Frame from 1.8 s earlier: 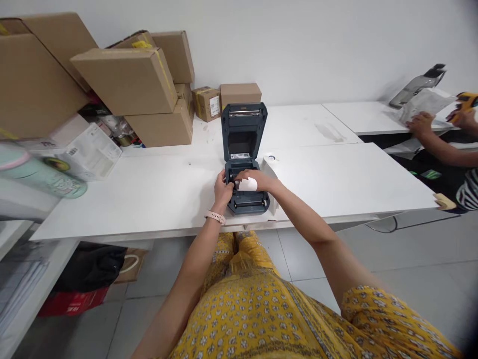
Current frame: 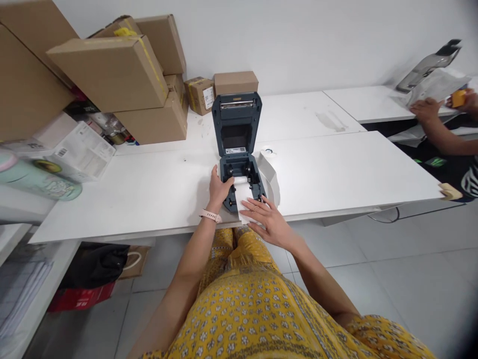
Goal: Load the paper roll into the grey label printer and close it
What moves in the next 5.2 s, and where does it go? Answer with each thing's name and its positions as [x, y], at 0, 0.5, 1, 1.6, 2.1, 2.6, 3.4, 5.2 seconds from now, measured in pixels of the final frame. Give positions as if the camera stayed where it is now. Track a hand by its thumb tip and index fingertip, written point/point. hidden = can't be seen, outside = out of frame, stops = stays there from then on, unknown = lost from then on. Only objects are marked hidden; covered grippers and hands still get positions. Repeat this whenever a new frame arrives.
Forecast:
grey label printer with hinged lid: [240, 165] [240, 166] [241, 180] [242, 179] [241, 180] [242, 181] [242, 179] [239, 164]
small narrow white paper roll: [241, 181] [241, 181] hidden hidden hidden hidden hidden [304, 165]
left hand: [234, 180]/[220, 165] [245, 203]/[217, 188] [248, 210]/[218, 192] [234, 194]/[223, 184] [230, 208]/[224, 204] [256, 212]/[259, 221] [222, 205]/[220, 193] [226, 183]/[222, 162]
right hand: [249, 224]/[237, 216] [252, 87]/[244, 81] [257, 195]/[245, 181] [253, 190]/[264, 172] [254, 191]/[249, 177] [259, 190]/[246, 183] [257, 198]/[254, 184] [296, 173]/[289, 159]

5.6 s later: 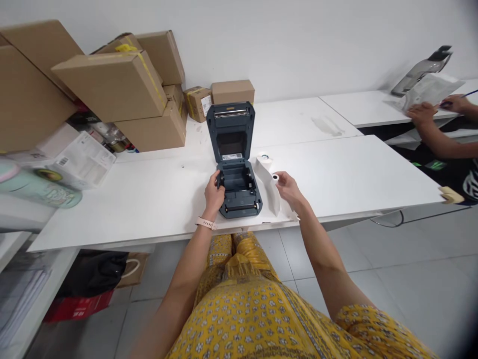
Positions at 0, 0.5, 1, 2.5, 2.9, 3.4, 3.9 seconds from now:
grey label printer with hinged lid: [235, 170] [235, 168] [236, 169] [234, 170] [235, 176] [236, 186] [237, 185]
large wide white paper roll: [264, 161] [264, 161] [261, 151] [223, 191] stops
left hand: [222, 188]/[220, 170] [222, 189]/[217, 169] [222, 189]/[216, 168] [224, 186]/[215, 168] [237, 200]/[215, 185] [236, 222]/[212, 202] [225, 198]/[223, 190]
right hand: [270, 184]/[273, 177] [269, 168]/[266, 151] [261, 155]/[256, 133] [234, 93]/[229, 102] [249, 181]/[234, 167] [250, 206]/[237, 195] [251, 196]/[262, 183]

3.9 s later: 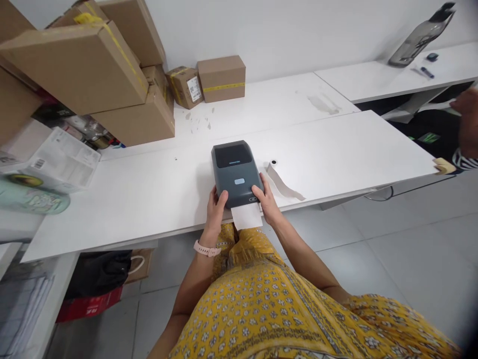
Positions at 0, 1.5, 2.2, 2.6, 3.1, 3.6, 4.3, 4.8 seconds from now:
grey label printer with hinged lid: [236, 174] [235, 175] [237, 174] [236, 173] [237, 167] [230, 159] stops
large wide white paper roll: [226, 182] [226, 182] [226, 182] [226, 182] [226, 182] [226, 182] [234, 169] [267, 129]
left hand: [225, 188]/[222, 180] [230, 218]/[231, 232] [239, 204]/[214, 187] [239, 203]/[215, 186] [230, 190]/[213, 174] [222, 178]/[211, 161] [221, 180]/[206, 160] [220, 179]/[206, 162]
right hand: [252, 184]/[260, 169] [245, 186]/[238, 183] [252, 196]/[257, 174] [256, 194]/[258, 174] [258, 182]/[257, 157] [226, 75]/[226, 72] [236, 178]/[220, 163] [263, 139]/[264, 114]

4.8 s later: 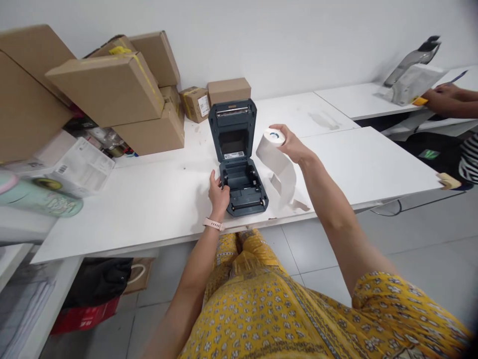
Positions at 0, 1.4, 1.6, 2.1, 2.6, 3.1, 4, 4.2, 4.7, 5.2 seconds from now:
grey label printer with hinged lid: [238, 166] [238, 164] [238, 165] [238, 166] [237, 164] [237, 165] [243, 182] stops
small narrow white paper roll: [276, 181] [240, 181] [239, 184] stops
large wide white paper roll: [272, 143] [262, 159] stops
left hand: [226, 188]/[214, 171] [227, 188]/[216, 171] [230, 186]/[217, 173] [232, 185]/[218, 175] [233, 184]/[222, 176] [242, 195]/[224, 183] [249, 211]/[220, 195] [243, 210]/[217, 195] [243, 201]/[228, 191] [249, 217]/[258, 228]
right hand: [268, 151]/[269, 129] [240, 184]/[233, 179] [240, 187]/[234, 182] [241, 198]/[233, 195] [243, 211]/[234, 204] [255, 201]/[243, 193] [262, 181]/[250, 179] [260, 191]/[249, 185] [258, 191]/[261, 173] [261, 191]/[249, 185]

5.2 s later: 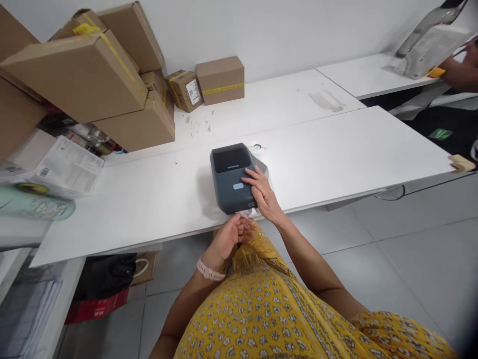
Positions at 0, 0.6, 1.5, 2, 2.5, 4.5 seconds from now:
grey label printer with hinged lid: [235, 178] [234, 179] [235, 177] [230, 161] stops
small narrow white paper roll: [234, 181] [234, 181] [234, 181] [234, 181] [234, 178] [267, 170]
left hand: [242, 214]/[253, 225] [254, 209]/[259, 221] [217, 202]/[215, 185] [226, 174]/[212, 162] [224, 180]/[210, 163] [219, 182]/[211, 162]
right hand: [254, 187]/[241, 180] [254, 188]/[240, 181] [256, 199]/[256, 175] [239, 118]/[239, 90] [230, 166]/[225, 167] unknown

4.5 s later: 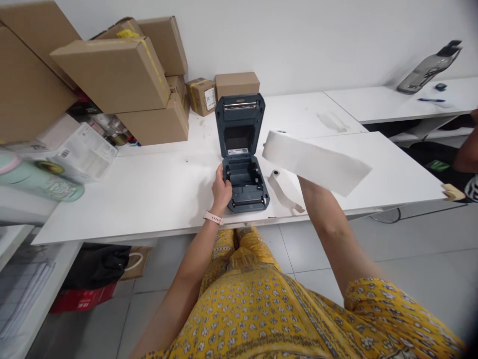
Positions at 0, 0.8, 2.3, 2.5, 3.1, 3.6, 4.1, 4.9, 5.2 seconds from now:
grey label printer with hinged lid: [243, 163] [242, 160] [242, 164] [243, 164] [245, 180] stops
left hand: [228, 182]/[222, 163] [228, 183]/[222, 162] [267, 213]/[254, 186] [265, 219]/[257, 195] [236, 204]/[226, 192] [238, 192]/[229, 182] [240, 221]/[237, 221] [250, 221]/[250, 221] [249, 221]/[250, 222]

